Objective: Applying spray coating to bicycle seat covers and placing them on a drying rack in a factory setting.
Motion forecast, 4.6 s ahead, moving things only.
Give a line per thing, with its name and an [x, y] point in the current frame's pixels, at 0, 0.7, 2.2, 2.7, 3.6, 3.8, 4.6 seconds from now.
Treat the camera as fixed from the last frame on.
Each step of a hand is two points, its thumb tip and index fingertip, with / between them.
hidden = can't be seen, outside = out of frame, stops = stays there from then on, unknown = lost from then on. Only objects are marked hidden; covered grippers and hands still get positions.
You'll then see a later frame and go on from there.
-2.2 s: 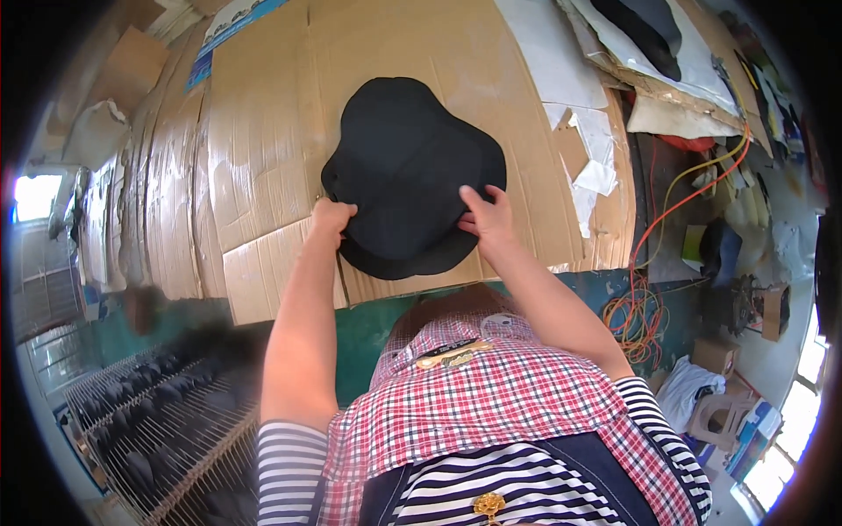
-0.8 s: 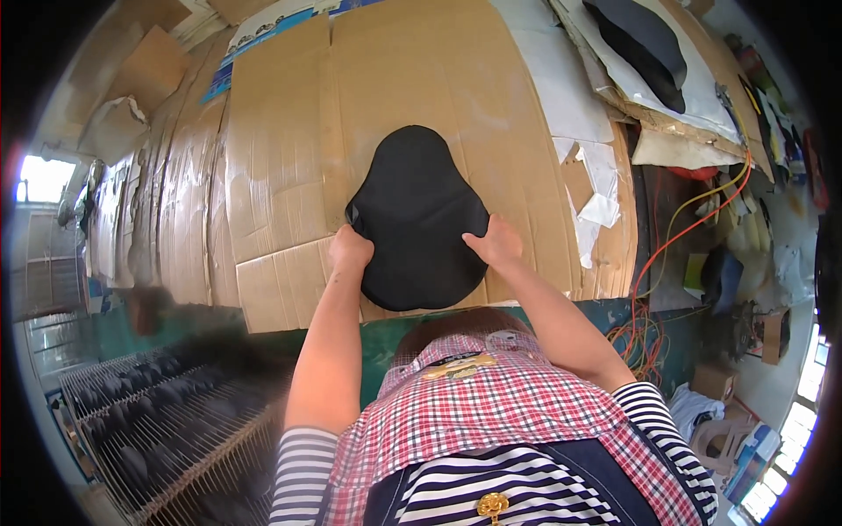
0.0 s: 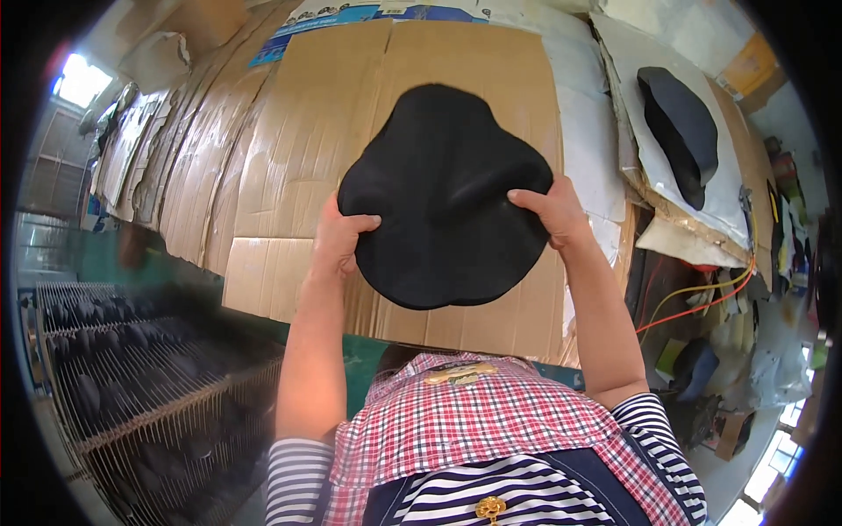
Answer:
stack of black seat covers: [442, 200] [452, 203] [446, 205] [443, 205] [418, 217] stops
stack of black seat covers: [680, 125] [680, 125] [680, 112] [677, 110] [607, 252] [473, 380] outside
left hand: [378, 223]/[369, 190] [374, 223]/[345, 218] [415, 230]/[401, 204] [404, 234]/[389, 208] [623, 230]/[623, 149] [535, 348]/[513, 308] [405, 525]/outside
right hand: [509, 196]/[507, 178] [497, 204]/[506, 185] [685, 160]/[688, 132] [686, 153]/[687, 134] [692, 213]/[682, 183] [599, 345]/[573, 345] outside

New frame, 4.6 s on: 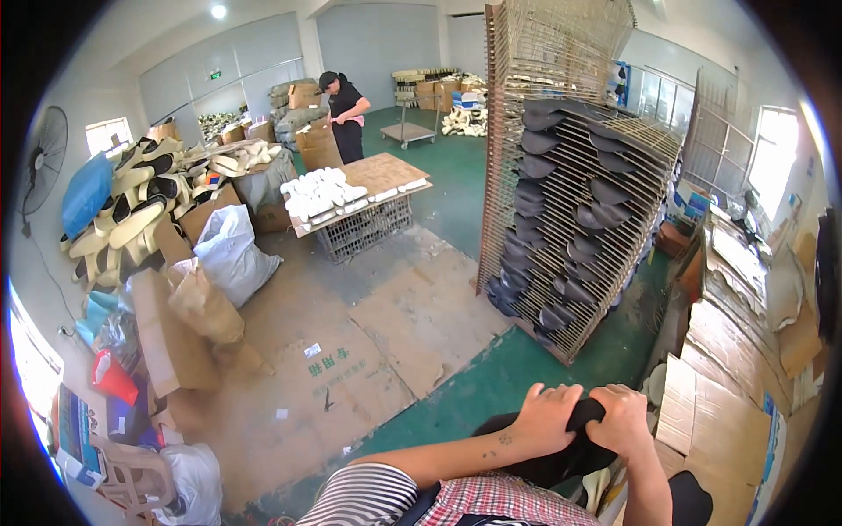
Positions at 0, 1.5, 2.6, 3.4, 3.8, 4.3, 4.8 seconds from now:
stack of black seat covers: [559, 447] [675, 495] [675, 508] [679, 504] [680, 517] stops
left hand: [571, 430]/[578, 394] [618, 473]/[630, 465] [665, 483]/[659, 471] [680, 473]/[676, 469] [675, 494]/[674, 486] [677, 487]/[682, 476] [677, 478]/[677, 471]
right hand: [598, 419]/[598, 402] [699, 516]/[707, 500] outside outside outside outside outside

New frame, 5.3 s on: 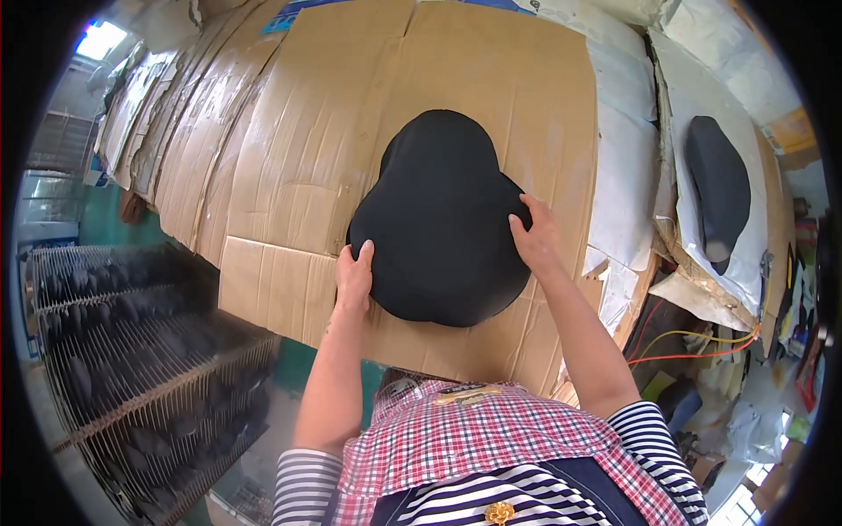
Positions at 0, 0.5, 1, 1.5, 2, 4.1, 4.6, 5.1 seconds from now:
metal spray gun with hoses: [764, 264] [764, 264] [764, 264] [764, 264] [763, 264] hidden outside outside
left hand: [370, 240]/[360, 241] [425, 276]/[407, 243] [406, 295]/[390, 271] [443, 351]/[416, 339] [468, 425]/[450, 422] [374, 500]/[394, 487] [360, 344]/[359, 328] [438, 323]/[437, 288]
right hand: [515, 215]/[524, 195] [545, 244]/[556, 224] [654, 379]/[658, 372] [750, 298]/[761, 293] [755, 274]/[762, 270] unknown

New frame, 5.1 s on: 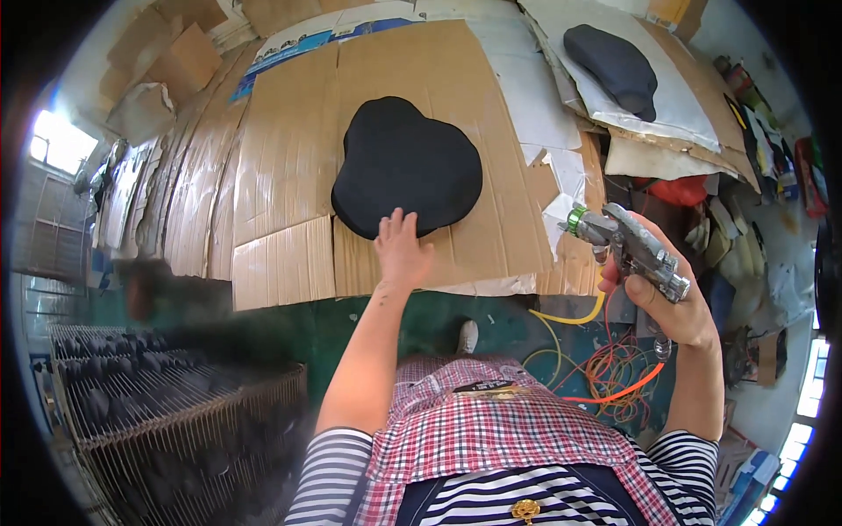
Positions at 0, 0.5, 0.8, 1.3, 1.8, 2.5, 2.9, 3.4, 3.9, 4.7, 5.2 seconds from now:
black seat cover: [405, 166] [405, 166] [405, 166] [405, 166] [405, 166] [402, 168] [401, 169] [403, 165] [349, 195] [63, 431] hidden
metal spray gun with hoses: [629, 246] [626, 311] [661, 292] [630, 259] [665, 225] [662, 245] [680, 255] [677, 279] [556, 208] [257, 337] [210, 360]
left hand: [424, 246]/[411, 215] [328, 359]/[325, 356] [348, 379]/[349, 376] [349, 371]/[348, 367] [289, 311]/[286, 306] [361, 222]/[349, 213] [360, 220]/[358, 222] [365, 210]/[361, 208] [300, 185]/[288, 164] unknown
right hand: [626, 285]/[620, 216] [630, 355]/[618, 271] [649, 335]/[661, 249] [616, 302]/[621, 214] [663, 263]/[656, 194] [661, 289]/[645, 213] [682, 300]/[671, 223] [678, 319]/[666, 245] [570, 235]/[548, 183] [270, 347]/[261, 329] [223, 371]/[220, 360]

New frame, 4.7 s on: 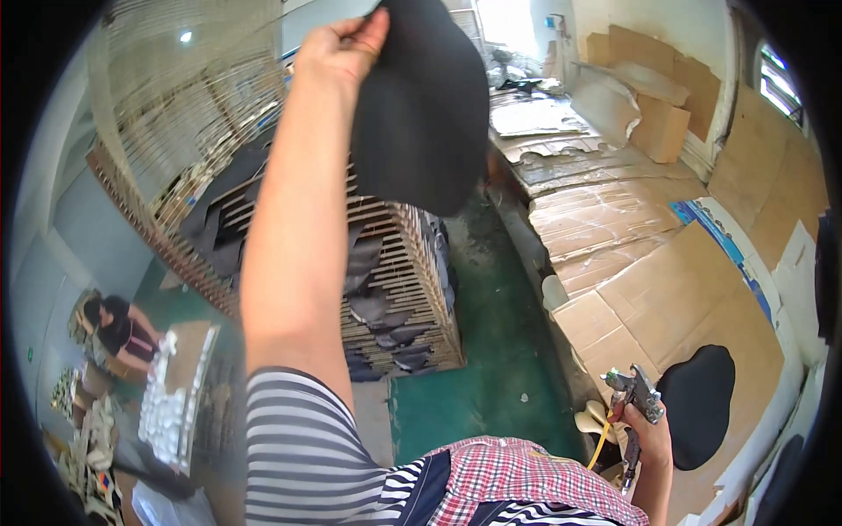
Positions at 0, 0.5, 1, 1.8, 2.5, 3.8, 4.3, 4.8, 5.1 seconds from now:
black seat cover: [418, 112] [298, 134] [281, 64] [300, 147] [314, 163] [306, 143] hidden hidden hidden
metal spray gun with hoses: [634, 394] [582, 345] [568, 349] [561, 333] [569, 350] [579, 358] [676, 386] [752, 423] [752, 423]
left hand: [346, 20]/[358, 14] [231, 129]/[232, 124] [252, 28]/[259, 26] [244, 176]/[231, 164] [272, 128]/[271, 128] [332, 137]/[331, 139] [307, 135]/[359, 110] [549, 68]/[651, 23] [506, 173]/[624, 101]
right hand: [628, 407]/[626, 388] [579, 362]/[579, 352] [561, 367]/[567, 347] [556, 352]/[561, 334] [559, 367]/[567, 347] [567, 374]/[574, 354] [667, 399]/[690, 380] [754, 269]/[756, 203] [635, 421]/[626, 330]

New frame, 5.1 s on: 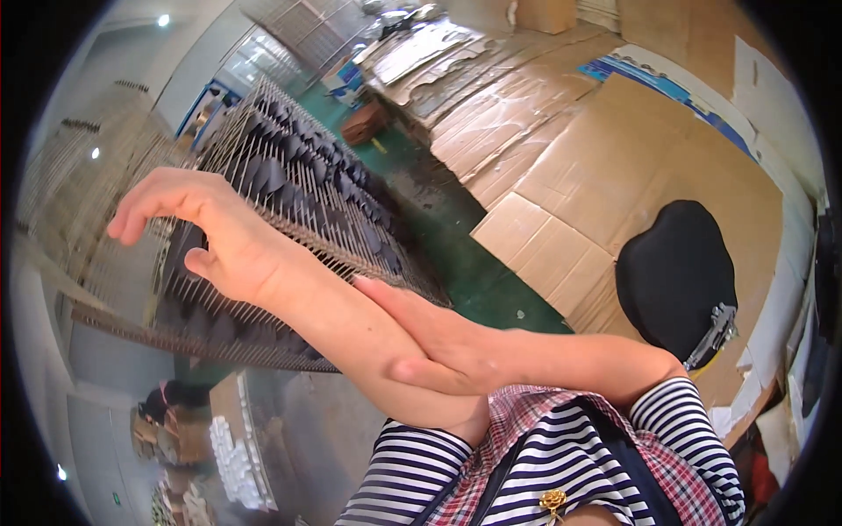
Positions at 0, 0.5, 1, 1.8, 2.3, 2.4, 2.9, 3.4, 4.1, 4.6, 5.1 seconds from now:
metal spray gun with hoses: [713, 335] [713, 335] [713, 335] [720, 311] [728, 338] [738, 347] [726, 452] [690, 503] [723, 503] [733, 506] [751, 495]
left hand: [171, 251]/[125, 224] [191, 231]/[159, 198] [183, 254]/[147, 238] [570, 279]/[569, 277] [640, 327]/[652, 300] [638, 322]/[648, 294] [659, 331]/[670, 298] [535, 290]/[529, 262] [512, 296]/[510, 284] [556, 278]/[555, 269] [623, 279]/[620, 264]
right hand: [389, 375]/[362, 275] [371, 305]/[351, 263] [425, 371]/[410, 355] [687, 324]/[710, 308] [710, 347]/[736, 339] [723, 353]/[744, 346] [707, 467]/[739, 432] [671, 516]/[706, 483] [702, 515]/[737, 486] [710, 523]/[744, 487] [730, 511]/[761, 476]

